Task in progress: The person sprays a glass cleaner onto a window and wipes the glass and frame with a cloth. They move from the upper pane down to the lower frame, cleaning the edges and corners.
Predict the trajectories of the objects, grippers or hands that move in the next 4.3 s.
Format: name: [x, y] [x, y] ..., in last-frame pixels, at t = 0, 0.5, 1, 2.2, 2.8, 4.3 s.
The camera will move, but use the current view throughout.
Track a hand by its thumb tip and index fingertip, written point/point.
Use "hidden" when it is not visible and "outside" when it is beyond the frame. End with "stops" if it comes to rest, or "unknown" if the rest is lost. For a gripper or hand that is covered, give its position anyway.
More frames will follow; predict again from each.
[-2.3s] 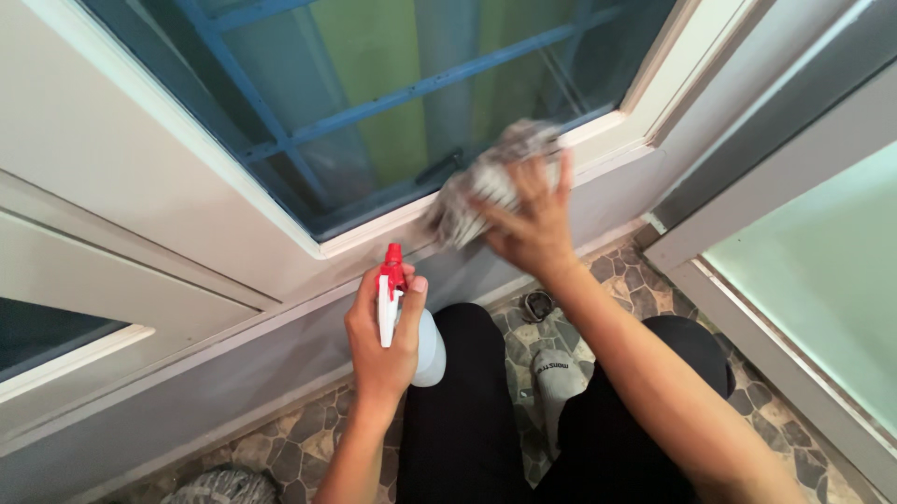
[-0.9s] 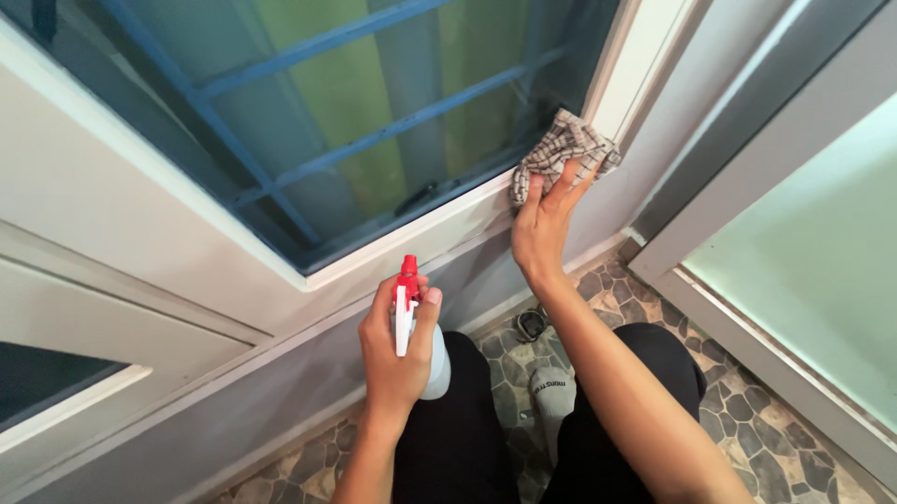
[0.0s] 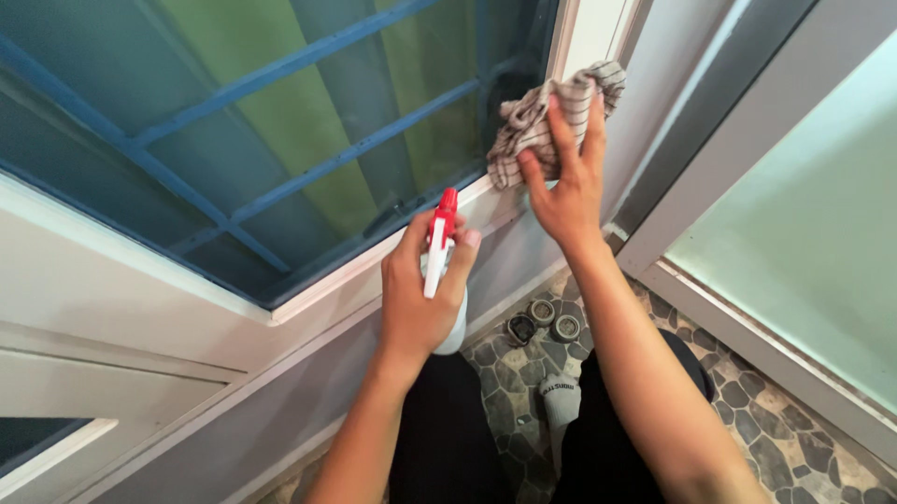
white spray bottle with red nozzle: [444, 277] [460, 267] [474, 261] [471, 265] [487, 173] hidden
checkered cleaning cloth: [552, 125] [557, 125] [558, 138] [552, 150] [596, 26] hidden
left hand: [473, 239]/[459, 220] [481, 230]/[476, 213] [496, 229]/[490, 211] [495, 231]/[490, 218] [531, 118]/[510, 96] unknown
right hand: [521, 151]/[553, 101] [540, 142]/[578, 98] [541, 152]/[579, 122] [542, 162]/[579, 131] [567, 66]/outside unknown

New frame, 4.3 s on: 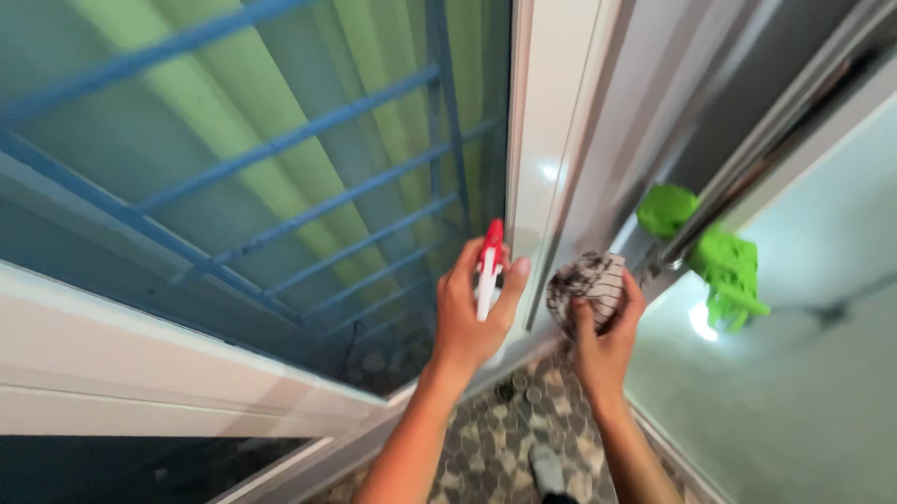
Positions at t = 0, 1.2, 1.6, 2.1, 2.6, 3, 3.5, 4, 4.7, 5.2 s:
white spray bottle with red nozzle: [486, 291] [490, 236] [507, 254] [493, 148] [485, 202] [495, 137] [465, 123] [477, 99] [393, 92] [432, 106]
checkered cleaning cloth: [587, 291] [547, 156] [558, 220] [555, 30] [546, 220] [564, 146] outside [551, 167] outside [535, 46]
left hand: [523, 263]/[505, 254] [535, 178]/[518, 175] [553, 178]/[539, 195] [550, 64]/[521, 69] [538, 120]/[516, 137] [547, 41]/[524, 61] [522, 15]/[494, 22] outside/[521, 20] outside outside
right hand: [582, 301]/[625, 273] [528, 204]/[553, 141] [529, 271]/[544, 219] [516, 99]/outside [529, 258]/[546, 201] [532, 191]/[555, 114] outside [525, 213]/[551, 137] outside [510, 111]/[507, 19]

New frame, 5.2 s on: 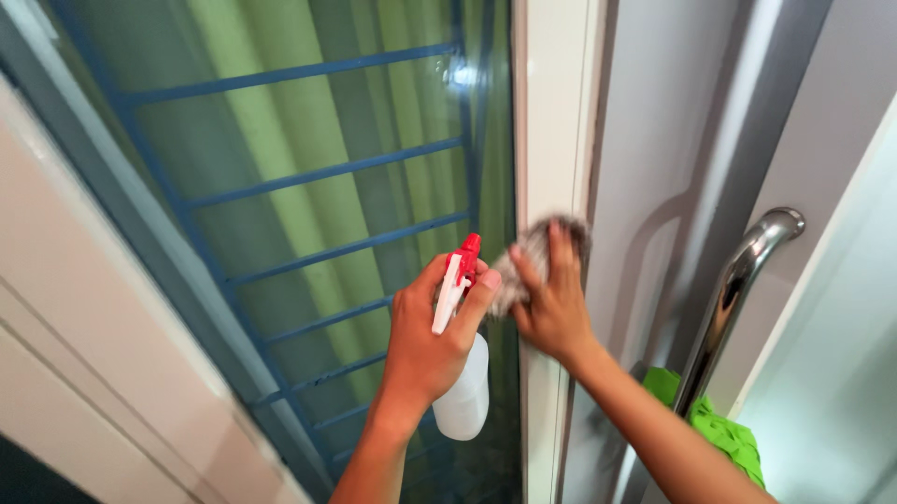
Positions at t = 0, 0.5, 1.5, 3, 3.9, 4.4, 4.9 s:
white spray bottle with red nozzle: [460, 340] [454, 313] [413, 344] [293, 153] [400, 110] [343, 100] [334, 155]
checkered cleaning cloth: [535, 262] [532, 196] [485, 252] hidden [505, 104] outside outside
left hand: [494, 275]/[484, 278] [479, 244]/[472, 249] [434, 267]/[432, 272] outside/[329, 25] outside/[418, 30] outside [356, 7]/[358, 49]
right hand: [519, 296]/[515, 251] [512, 229]/[520, 168] [474, 287]/[466, 239] unknown

